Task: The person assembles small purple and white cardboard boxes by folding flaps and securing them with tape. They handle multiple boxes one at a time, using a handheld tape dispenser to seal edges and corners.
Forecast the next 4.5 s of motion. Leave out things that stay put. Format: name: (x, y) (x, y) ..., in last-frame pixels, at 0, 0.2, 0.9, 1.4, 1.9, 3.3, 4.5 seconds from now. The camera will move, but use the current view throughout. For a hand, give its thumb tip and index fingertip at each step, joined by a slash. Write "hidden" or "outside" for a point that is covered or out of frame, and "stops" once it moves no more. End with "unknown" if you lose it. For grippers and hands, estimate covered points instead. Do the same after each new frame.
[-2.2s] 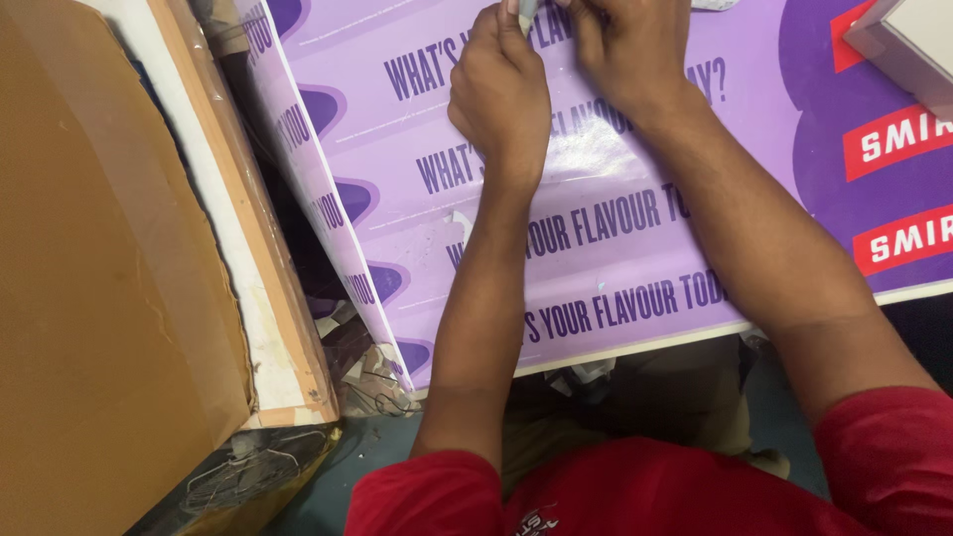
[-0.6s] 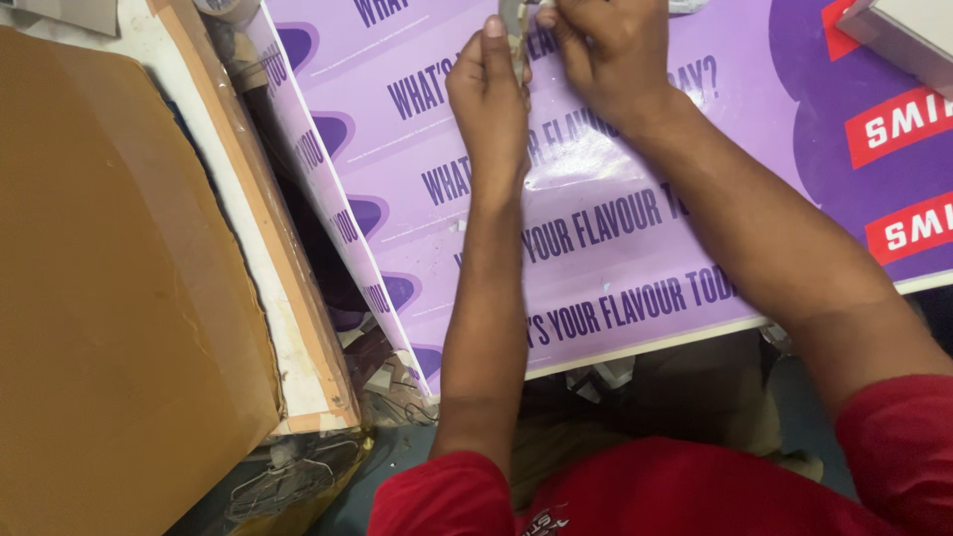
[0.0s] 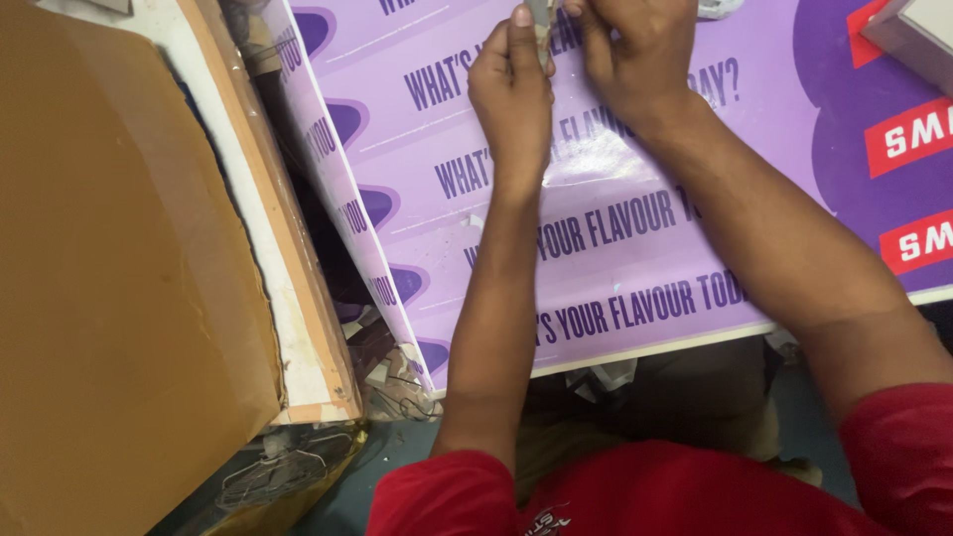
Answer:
left hand: (521, 15)/(556, 43) (520, 14)/(549, 24) (537, 15)/(546, 10) (533, 15)/(544, 12) (530, 13)/(545, 14) (537, 19)/(549, 19) (555, 18)/(541, 6)

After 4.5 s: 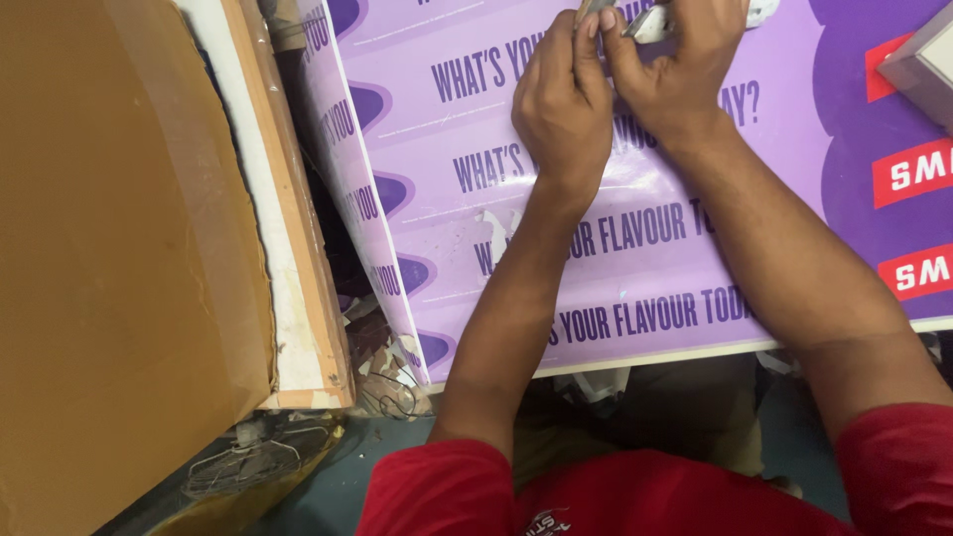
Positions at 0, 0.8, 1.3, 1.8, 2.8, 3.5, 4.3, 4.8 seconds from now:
flat grey creasing tool: (590, 15) (595, 16) (579, 25) (524, 18) (456, 33) outside outside outside
white utility knife: hidden (706, 16) (718, 20) (679, 19) outside stops
left hand: (590, 23)/(576, 11) (590, 29)/(581, 14) (578, 29)/(568, 13) (540, 33)/outside (474, 34)/(429, 21) (534, 37)/outside (526, 30)/outside (533, 45)/outside

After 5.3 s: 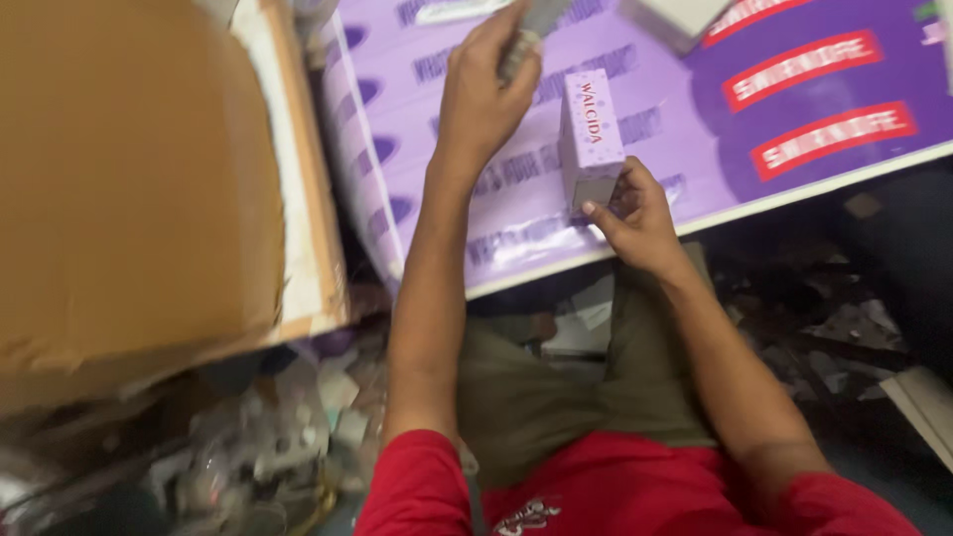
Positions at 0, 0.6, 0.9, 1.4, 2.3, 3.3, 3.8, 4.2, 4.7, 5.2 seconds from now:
flat grey creasing tool: (524, 42) (559, 213) (535, 123) (485, 122) (499, 161) (506, 205) (520, 223) (517, 221) (513, 218) (448, 189)
small lilac printed cardboard box: (591, 141) (545, 169) (549, 173) (544, 176) (523, 192) (509, 184) (498, 184) (512, 186) (487, 181) (484, 205)
left hand: (533, 47)/outside (544, 228)/(561, 194) (534, 134)/(532, 99) (483, 129)/(483, 107) (499, 175)/(494, 143) (497, 213)/(496, 184) (514, 238)/(513, 207) unknown
right hand: (586, 205)/(595, 173) (547, 225)/(544, 182) (546, 218)/(547, 177) (549, 224)/(548, 181) (524, 235)/(524, 216) (517, 253)/(512, 230) (520, 242)/(508, 237) (514, 224)/(504, 199) (502, 241)/(494, 223) (503, 264)/(489, 242)

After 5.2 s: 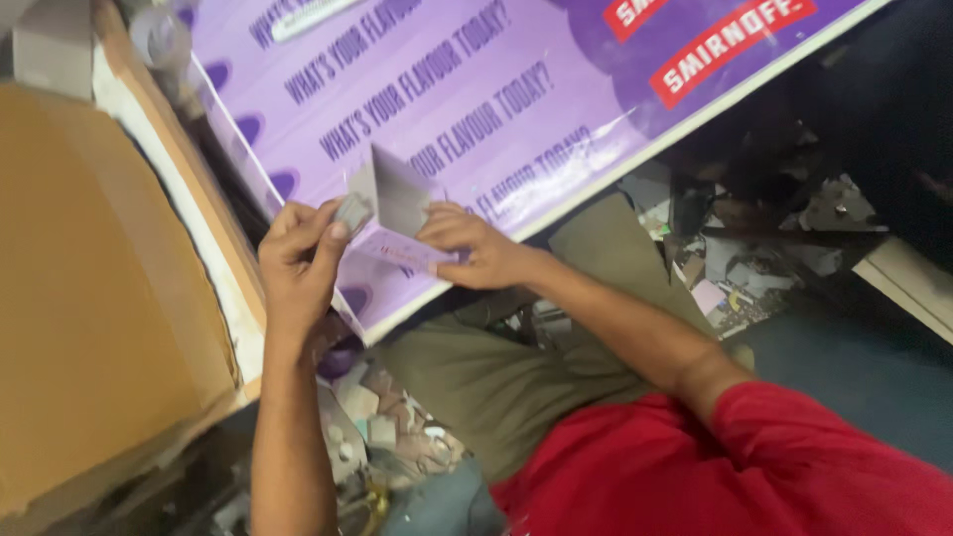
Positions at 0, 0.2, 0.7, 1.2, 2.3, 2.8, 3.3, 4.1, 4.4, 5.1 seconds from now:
flat grey creasing tool: (345, 217) (403, 231) (404, 213) (360, 158) (395, 187) (427, 157) (407, 111) (398, 213) (416, 242) (435, 206)
small lilac printed cardboard box: (396, 216) (409, 207) (413, 199) (411, 193) (474, 161) (468, 165) stops
left hand: (344, 224)/(342, 201) (402, 246)/(394, 219) (409, 225)/(395, 198) (364, 167)/(347, 143) (395, 199)/(386, 176) (418, 167)/(419, 145) (398, 128)/(393, 118) (416, 222)/(418, 195) (437, 235)/(428, 218) (457, 231)/(447, 223)
right hand: (434, 268)/(414, 251) (428, 266)/(417, 241) (427, 255)/(429, 241) (426, 256)/(426, 233) (485, 205)/(524, 83) (498, 214)/(493, 114) (500, 216)/(496, 120) (502, 215)/(503, 126) (499, 214)/(501, 126) (497, 221)/(497, 124)

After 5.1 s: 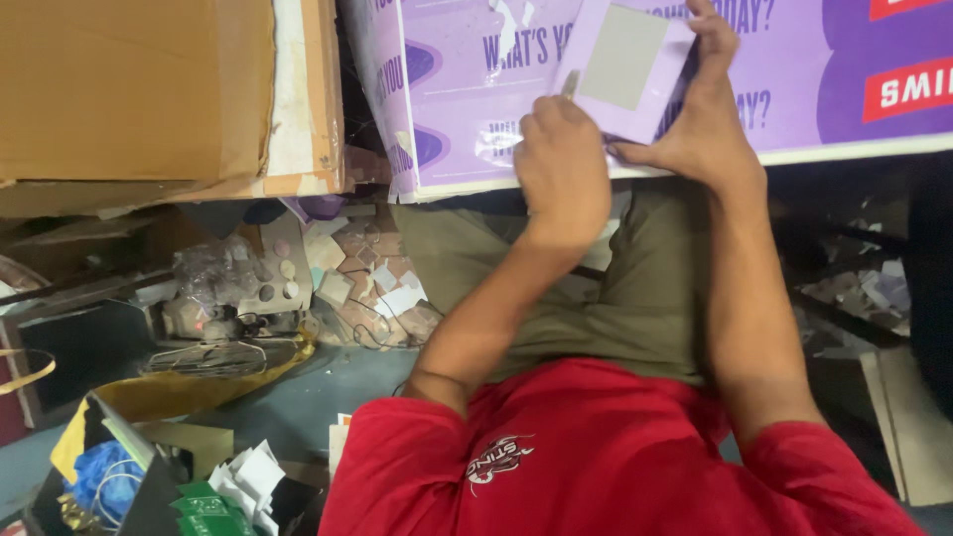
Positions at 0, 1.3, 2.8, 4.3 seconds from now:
flat grey creasing tool: (567, 92) (623, 48) (492, 83) (459, 47)
small lilac printed cardboard box: (624, 65) (642, 92) (584, 105) (567, 100)
left hand: (573, 133)/(567, 118) (639, 77)/(657, 46) (532, 104)/(516, 47) (529, 111)/(513, 56)
right hand: (610, 145)/(694, 35) (617, 158)/(718, 2) (619, 168)/(610, 146) (587, 145)/(618, 132)

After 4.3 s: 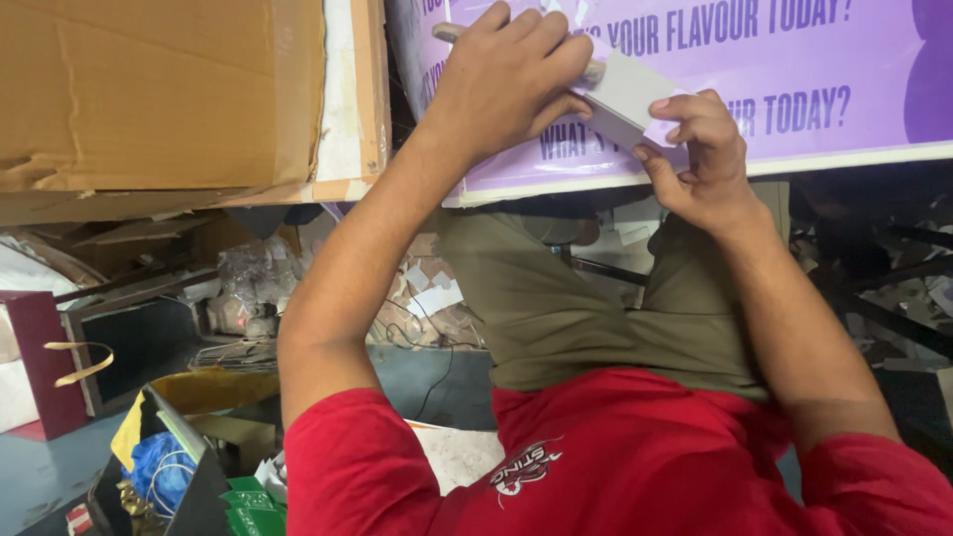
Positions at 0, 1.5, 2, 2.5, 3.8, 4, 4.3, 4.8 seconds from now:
flat grey creasing tool: (518, 51) (584, 57) hidden hidden (556, 36) stops
small lilac printed cardboard box: (625, 101) (671, 67) (650, 87) (643, 91) (620, 112) stops
left hand: (584, 114)/(571, 57) (547, 79)/(567, 45) (645, 1)/(654, 12) (610, 9)/(635, 20) (566, 108)/(573, 93) (566, 100)/(572, 88) (580, 89)/(573, 75) (579, 91)/(562, 32)
right hand: (642, 147)/(680, 134) (817, 45)/(757, 31) (735, 29)/(715, 34) (722, 61)/(715, 54) (663, 109)/(681, 93) (663, 107)/(681, 90) (665, 103)/(683, 86) (662, 117)/(679, 97)

